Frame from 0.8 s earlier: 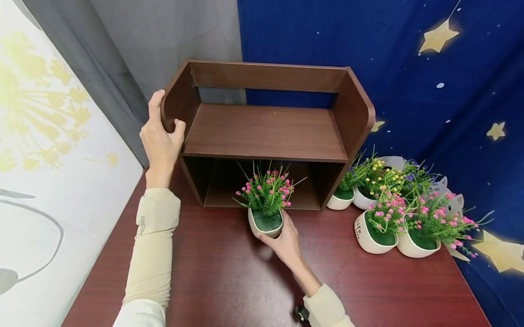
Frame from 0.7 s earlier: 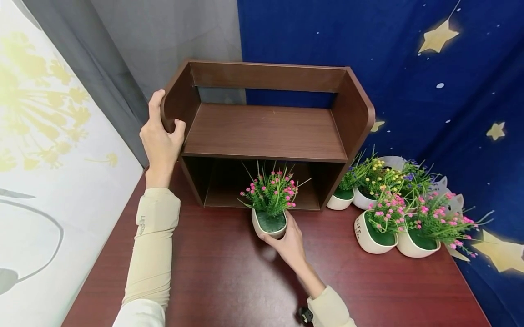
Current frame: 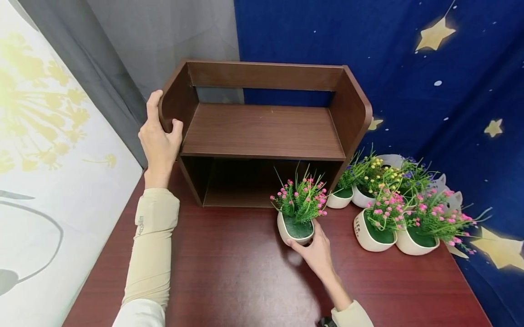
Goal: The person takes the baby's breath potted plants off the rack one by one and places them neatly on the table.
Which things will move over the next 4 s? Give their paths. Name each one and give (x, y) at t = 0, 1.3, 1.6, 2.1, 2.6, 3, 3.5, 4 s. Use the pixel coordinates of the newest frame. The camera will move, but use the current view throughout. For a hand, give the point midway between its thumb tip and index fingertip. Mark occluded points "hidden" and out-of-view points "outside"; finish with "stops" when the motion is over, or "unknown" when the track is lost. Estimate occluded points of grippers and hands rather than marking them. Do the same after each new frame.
pink baby's breath plant in white pot: (298, 215) (336, 225) (343, 225) (345, 223) (349, 221) stops
right hand: (296, 229) (335, 240) (342, 240) (346, 237) (348, 234) (349, 232) (351, 233) (358, 241)

